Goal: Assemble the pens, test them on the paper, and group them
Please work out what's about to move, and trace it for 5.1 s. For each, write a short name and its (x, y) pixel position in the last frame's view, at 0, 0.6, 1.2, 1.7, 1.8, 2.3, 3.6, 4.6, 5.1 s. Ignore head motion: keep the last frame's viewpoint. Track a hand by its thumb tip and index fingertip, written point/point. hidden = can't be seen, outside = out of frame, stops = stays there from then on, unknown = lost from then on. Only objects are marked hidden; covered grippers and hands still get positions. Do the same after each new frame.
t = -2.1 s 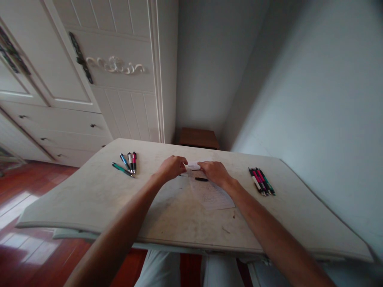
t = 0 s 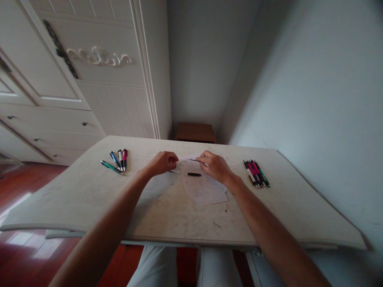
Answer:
left hand: (174, 165)/(178, 163) (178, 165)/(180, 166) (181, 158)/(182, 161) (181, 160)/(183, 162) (181, 160)/(183, 162) (184, 156)/(186, 157) (183, 162)/(180, 162) (186, 166)/(185, 166) (188, 166)/(187, 166)

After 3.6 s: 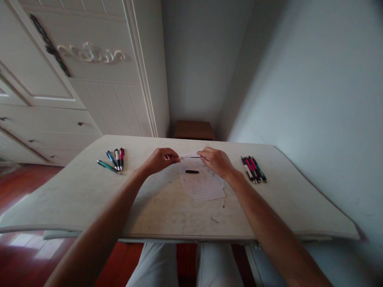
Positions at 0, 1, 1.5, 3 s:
thin ink refill: (195, 157) (190, 163) (190, 162) (191, 155)
right hand: (202, 157)/(196, 155) (194, 163)/(187, 159) (194, 161)/(189, 157) (206, 155)/(204, 156)

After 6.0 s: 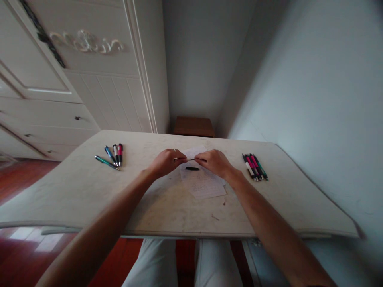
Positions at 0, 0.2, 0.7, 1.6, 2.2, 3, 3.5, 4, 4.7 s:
thin ink refill: (192, 159) (194, 159) (189, 152) (185, 149) (187, 150) hidden hidden hidden hidden
black pen grip section: (192, 168) (192, 168) (192, 168) (202, 148) (201, 148) (194, 154) (196, 149) (200, 148) (202, 147)
white pen barrel with black clip: (178, 159) (177, 159) (173, 152) (171, 150) (172, 151) (181, 155) (181, 149) (185, 148) (187, 147)
left hand: (187, 160)/(187, 161) (186, 159)/(187, 160) (180, 152)/(182, 154) (177, 150)/(177, 152) (178, 151)/(179, 152) (185, 155)/(184, 156) (183, 148)/(179, 139) (184, 152)/(181, 144) (182, 153)/(181, 139)
right hand: (196, 160)/(196, 163) (202, 149)/(200, 151) (196, 164)/(199, 161) (207, 150)/(205, 149) (206, 149)/(204, 147) (197, 151)/(198, 159) (200, 147)/(200, 153) (204, 144)/(205, 154) (203, 145)/(205, 150)

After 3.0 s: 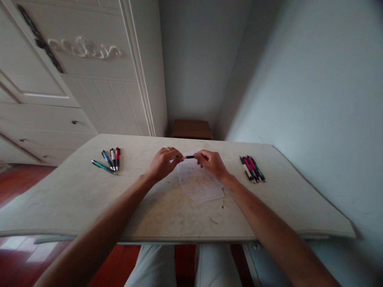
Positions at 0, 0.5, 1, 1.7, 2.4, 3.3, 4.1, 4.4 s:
black pen grip section: (191, 157) (194, 152) (198, 151) (199, 150) (198, 150) (197, 156) (195, 149) (198, 156)
white pen barrel with black clip: (178, 158) (179, 152) (183, 151) (184, 150) (184, 152) (183, 154) (179, 148) (184, 155)
left hand: (183, 158)/(182, 160) (181, 152)/(176, 143) (181, 155)/(179, 148) (180, 156)/(178, 142) (179, 147)/(180, 153) (179, 152)/(177, 157) (176, 151)/(175, 149) (180, 155)/(180, 154)
right hand: (194, 154)/(196, 162) (197, 150)/(198, 156) (202, 147)/(202, 156) (201, 148)/(202, 153) (200, 149)/(202, 152) (198, 149)/(199, 163) (204, 150)/(204, 150) (195, 158)/(196, 157)

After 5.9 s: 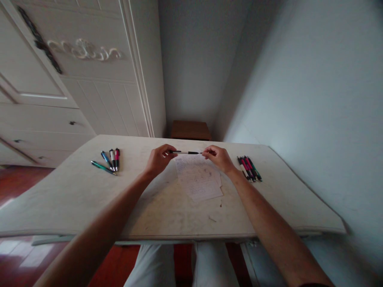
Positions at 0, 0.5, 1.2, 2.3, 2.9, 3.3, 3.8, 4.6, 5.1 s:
black pen grip section: (194, 152) (194, 152) (194, 155) (196, 151) (196, 151) (196, 151) (197, 150) (197, 154) (177, 161)
white pen barrel with black clip: (180, 152) (180, 152) (179, 155) (181, 150) (182, 150) (181, 151) (183, 149) (182, 153) (167, 149)
left hand: (178, 153)/(175, 152) (177, 154)/(175, 152) (182, 156)/(180, 151) (180, 152)/(175, 144) (176, 148)/(174, 143) (179, 155)/(176, 142) (180, 155)/(177, 145) (179, 154)/(178, 152) (161, 134)/(165, 143)
right hand: (202, 153)/(204, 155) (201, 153)/(202, 154) (199, 154)/(201, 157) (202, 151)/(204, 154) (202, 150)/(204, 154) (202, 150)/(205, 154) (203, 150)/(205, 153) (202, 154)/(204, 157) (208, 147)/(198, 157)

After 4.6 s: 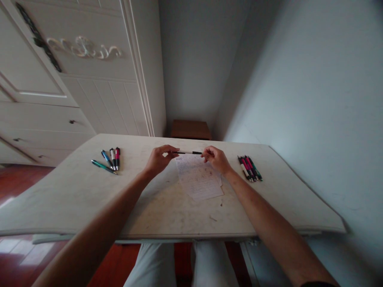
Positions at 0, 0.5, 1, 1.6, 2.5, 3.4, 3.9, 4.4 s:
black pen grip section: (197, 153) (178, 161) (167, 169) (180, 167) (196, 172) (196, 172) (197, 170) (206, 159)
white pen barrel with black clip: (183, 152) (168, 148) (159, 152) (179, 153) (208, 163) (206, 165) (211, 160) (221, 150)
left hand: (179, 153)/(179, 151) (162, 133)/(166, 143) (159, 137)/(160, 145) (180, 145)/(182, 146) (185, 165)/(185, 160) stops
right hand: (202, 153)/(205, 156) (209, 146)/(198, 156) (206, 147)/(198, 161) (183, 169)/(186, 167) (192, 174)/(193, 174) (192, 177)/(193, 178) (194, 170)/(195, 172) (205, 151)/(206, 161)

